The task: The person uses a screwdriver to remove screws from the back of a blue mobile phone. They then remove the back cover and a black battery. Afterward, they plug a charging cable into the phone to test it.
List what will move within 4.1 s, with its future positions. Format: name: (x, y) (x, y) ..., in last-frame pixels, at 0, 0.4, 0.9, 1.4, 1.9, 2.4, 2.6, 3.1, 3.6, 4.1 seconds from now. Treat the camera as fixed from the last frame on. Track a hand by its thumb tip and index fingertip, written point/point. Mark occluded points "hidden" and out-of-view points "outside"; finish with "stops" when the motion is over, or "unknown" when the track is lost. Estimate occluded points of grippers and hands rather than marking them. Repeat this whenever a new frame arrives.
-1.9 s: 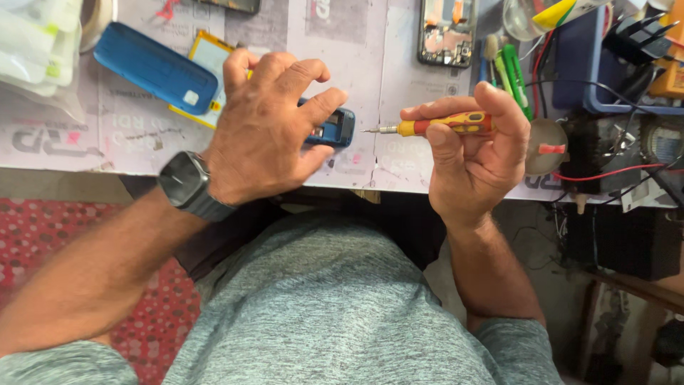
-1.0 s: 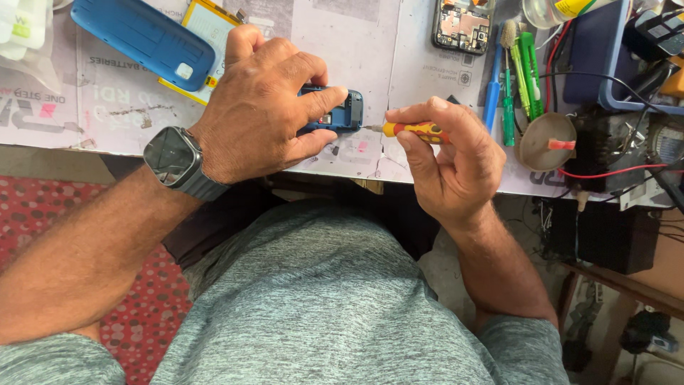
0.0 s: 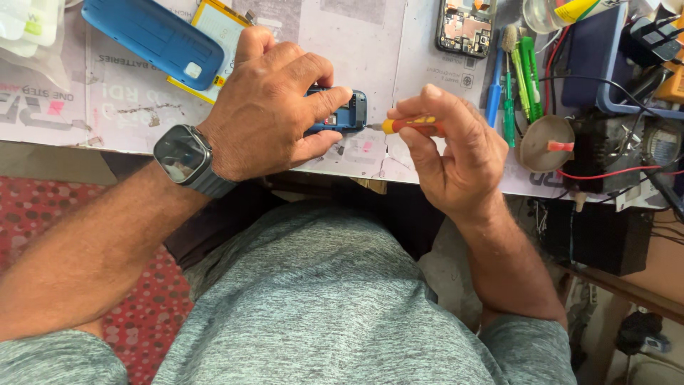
blue keypad phone: (323, 111) (322, 111) (322, 112) (322, 111) (323, 109) (324, 109) (324, 108) (323, 109) (323, 109) (336, 113)
yellow and red screwdriver: (415, 126) (409, 128) (405, 132) (401, 128) (403, 127) (407, 122) (406, 126) (401, 126) (407, 127) (413, 132)
right hand: (400, 128)/(428, 88) (389, 136)/(415, 97) (384, 140)/(409, 99) (382, 129)/(408, 85) (384, 129)/(406, 88) (385, 126)/(415, 89) (388, 125)/(417, 88) (383, 125)/(406, 88) (384, 129)/(410, 90) (397, 135)/(412, 102)

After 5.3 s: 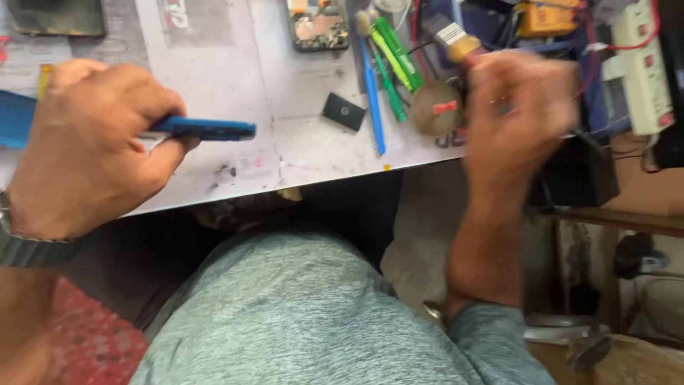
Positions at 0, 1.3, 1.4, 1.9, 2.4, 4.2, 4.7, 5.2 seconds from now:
blue keypad phone: (198, 129) (224, 121) (228, 123) (278, 120) (296, 113) (232, 130) (232, 131) (241, 131)
yellow and red screwdriver: (470, 53) (501, 43) stops
black phone battery: (344, 111) (351, 109) (339, 117) (291, 147) (294, 145) (239, 169) (241, 168) (249, 166)
red wire lead: hidden (550, 15) (550, 15) (550, 15) (550, 15) outside (629, 0) outside
left hand: (184, 140)/(175, 122) (188, 79)/(220, 75) (188, 83)/(232, 76) (238, 80)/(303, 63) (284, 81)/(320, 79) (248, 149)/(246, 95) (248, 147)/(245, 100) (258, 146)/(256, 106)
right hand: (495, 62)/(502, 69) (371, 99)/(353, 86) (358, 107)/(344, 89) (302, 145)/(304, 126) (298, 136)/(317, 116) outside/(680, 50) unknown

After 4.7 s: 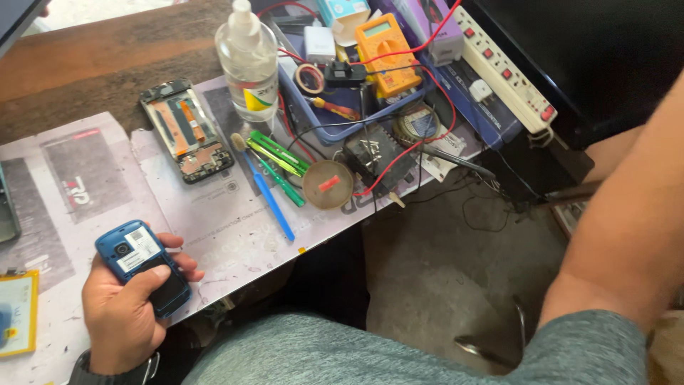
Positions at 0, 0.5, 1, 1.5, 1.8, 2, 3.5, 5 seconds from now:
blue keypad phone: (141, 263) (148, 260) (146, 252) (144, 248) (136, 256) (144, 258) (167, 257) hidden
black phone battery: (165, 289) (170, 284) (169, 278) (165, 272) (163, 281) (169, 284) (187, 278) hidden
red wire lead: (415, 37) (441, 29) (515, 29) (502, 63) stops
left hand: (160, 270)/(147, 233) (167, 265)/(156, 235) (165, 257)/(158, 228) (162, 253)/(155, 222) (158, 264)/(141, 222) (165, 264)/(148, 222) (185, 265)/(177, 233) (394, 62)/(385, 61)

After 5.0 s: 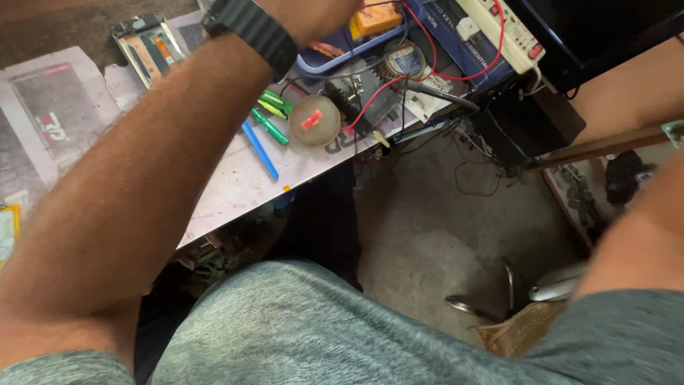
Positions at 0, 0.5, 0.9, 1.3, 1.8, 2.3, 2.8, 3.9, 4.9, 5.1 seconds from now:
blue keypad phone: hidden hidden hidden (450, 288) (272, 269) (275, 268) (272, 270) (290, 250) (318, 233) (266, 271)
black charger with cable: hidden hidden hidden (518, 286) (503, 27) (490, 23) (493, 11) hidden (427, 246) (352, 269)
right hand: (431, 25)/(434, 4) (441, 41)/(444, 19) (433, 34)/(434, 12) (498, 52)/(504, 27) (502, 29)/(517, 5) (487, 26)/(499, 4) (487, 15)/outside (454, 94)/(460, 96) (487, 263)/(453, 238) (366, 280)/(342, 256)

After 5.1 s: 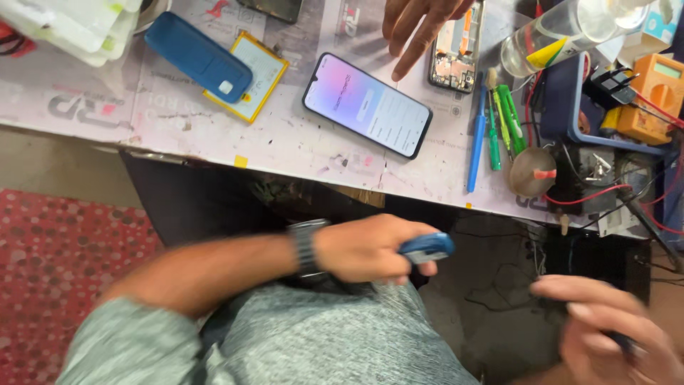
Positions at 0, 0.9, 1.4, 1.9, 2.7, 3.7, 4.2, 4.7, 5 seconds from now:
blue keypad phone: (424, 248) (169, 155) (162, 157) (320, 193) (376, 173) (414, 181) (412, 164) (419, 177) (420, 177)
blue phone back cover: (198, 58) (198, 58) (301, 137) (346, 182) (384, 172) (431, 181) (428, 164) (437, 173) (435, 179)
black charger with cable: (593, 326) (444, 219) (368, 164) (403, 184) (417, 226) (457, 235) (464, 228) (472, 222) (474, 224)
left hand: (399, 270)/(437, 249) (190, 167)/(190, 127) (155, 153)/(196, 129) (344, 186)/(359, 186) (388, 190)/(410, 127) (408, 160)/(414, 146) (399, 139)/(397, 122) (406, 183)/(419, 156) (413, 170)/(411, 152)
right hand: (601, 344)/(592, 310) (230, 110)/(243, 79) (319, 174)/(320, 149) (354, 184)/(384, 137) (383, 212)/(390, 184) (425, 200)/(439, 187) (413, 210)/(446, 164) (429, 200)/(447, 180) (429, 196)/(448, 175)

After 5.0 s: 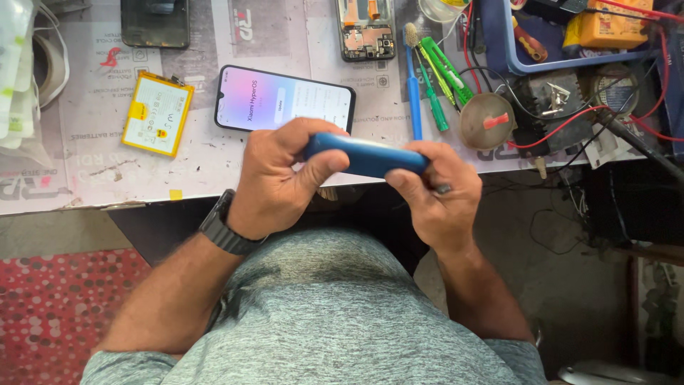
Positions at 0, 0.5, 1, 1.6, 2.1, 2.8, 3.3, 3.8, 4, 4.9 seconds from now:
blue keypad phone: (367, 156) (373, 160) (343, 139) (347, 109) (357, 114) (358, 117) (348, 99) stops
black charger with cable: (441, 189) (429, 193) (418, 166) (421, 167) (394, 170) (388, 158) (395, 151) stops
left hand: (344, 155)/(344, 135) (346, 155)/(354, 132) (321, 90)/(324, 98) (321, 97)/(330, 80) (338, 96)/(350, 84) (339, 97)/(347, 82) (337, 92)/(313, 45) (339, 95)/(302, 43) (340, 96)/(302, 42) (346, 97)/(310, 40)
right hand: (388, 172)/(404, 145) (392, 187)/(393, 155) (404, 166)/(398, 154) (409, 176)/(395, 137) (388, 182)/(407, 169) (384, 167)/(402, 159) (392, 157)/(404, 153) (387, 153)/(403, 150) stops

